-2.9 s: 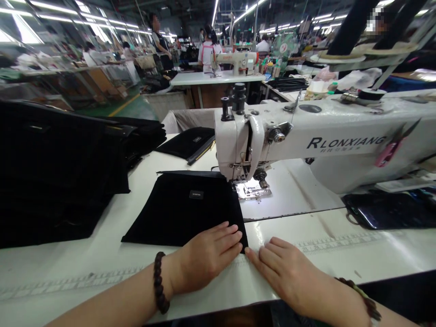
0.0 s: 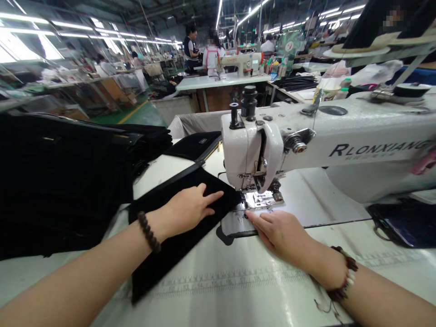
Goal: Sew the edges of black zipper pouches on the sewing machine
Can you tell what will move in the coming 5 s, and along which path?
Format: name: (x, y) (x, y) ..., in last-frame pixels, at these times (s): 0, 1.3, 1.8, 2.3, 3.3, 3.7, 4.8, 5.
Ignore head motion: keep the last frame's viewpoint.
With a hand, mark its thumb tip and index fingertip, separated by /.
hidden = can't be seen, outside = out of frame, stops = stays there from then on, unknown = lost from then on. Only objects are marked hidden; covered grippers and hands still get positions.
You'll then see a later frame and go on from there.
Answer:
black zipper pouch: (178, 223) hidden hidden (210, 313) (219, 318) outside (212, 291) (211, 267)

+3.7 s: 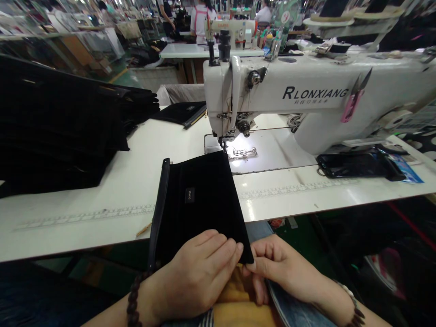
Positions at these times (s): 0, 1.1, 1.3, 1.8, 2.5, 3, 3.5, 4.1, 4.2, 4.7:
black zipper pouch: (199, 209) (195, 200) (195, 187) (195, 163) (193, 140) (192, 134) (191, 134) (190, 132) (190, 131) (182, 186)
left hand: (232, 263)/(242, 251) (231, 243)/(238, 244) (226, 224)/(235, 225) (220, 188)/(228, 193) (215, 163)/(221, 165) (215, 156)/(219, 156) (215, 156)/(218, 156) (212, 151)/(215, 151) (198, 142)/(197, 136) (214, 207)/(227, 200)
right hand: (246, 268)/(253, 287) (251, 232)/(253, 251) (243, 219)/(248, 239) (234, 195)/(237, 203) (229, 167)/(228, 170) (230, 163)/(227, 167) (229, 163)/(227, 168) (228, 162)/(227, 168) (229, 162)/(227, 167) (232, 212)/(227, 192)

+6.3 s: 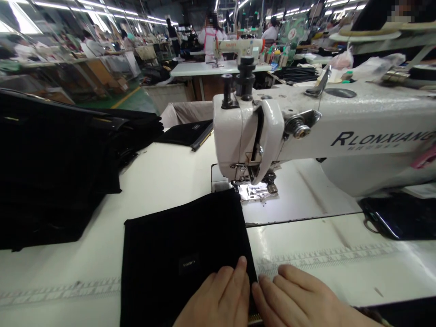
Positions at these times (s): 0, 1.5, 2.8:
black zipper pouch: (185, 262) (189, 201) (188, 184)
left hand: (235, 292)/(244, 277) (225, 223)/(236, 211) (225, 206)/(233, 197)
right hand: (281, 300)/(258, 296) (248, 214)/(245, 215) (245, 210)/(240, 195)

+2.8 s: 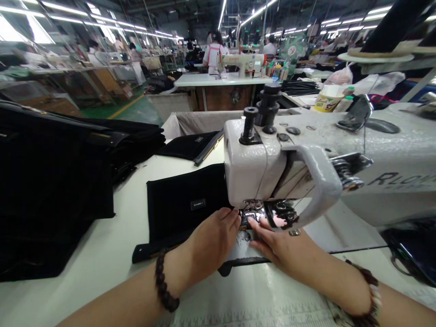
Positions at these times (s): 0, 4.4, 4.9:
black zipper pouch: (48, 177) hidden outside

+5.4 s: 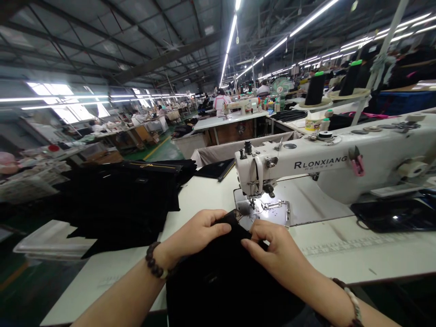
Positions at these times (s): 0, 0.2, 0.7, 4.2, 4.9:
black zipper pouch: (228, 277) (227, 278) (226, 278) (234, 234) (231, 233)
right hand: (247, 239)/(260, 251) (246, 240)/(260, 251) (245, 239)/(261, 247) (263, 228)/(261, 231) (260, 228)/(256, 231)

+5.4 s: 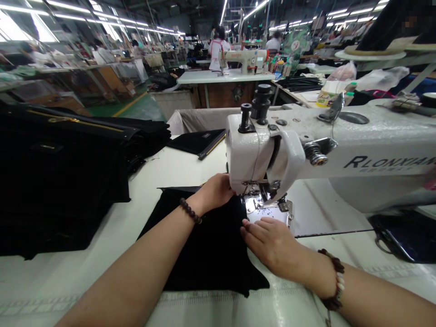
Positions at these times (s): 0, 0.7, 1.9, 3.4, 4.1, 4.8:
black zipper pouch: (204, 242) (199, 238) (194, 232) (193, 229) (196, 231) (196, 232)
metal swing-away seam guide: (283, 208) (283, 208) (264, 205) (271, 209) stops
left hand: (236, 189)/(238, 189) (235, 209)/(239, 200) (227, 226)/(229, 237) (239, 278)/(251, 265) (238, 279)/(254, 270) (244, 284)/(253, 273)
right hand: (249, 238)/(241, 234) (249, 236)/(241, 230) (262, 211)/(266, 208) (273, 302)/(263, 301) (267, 300)/(260, 298) (272, 307)/(260, 297)

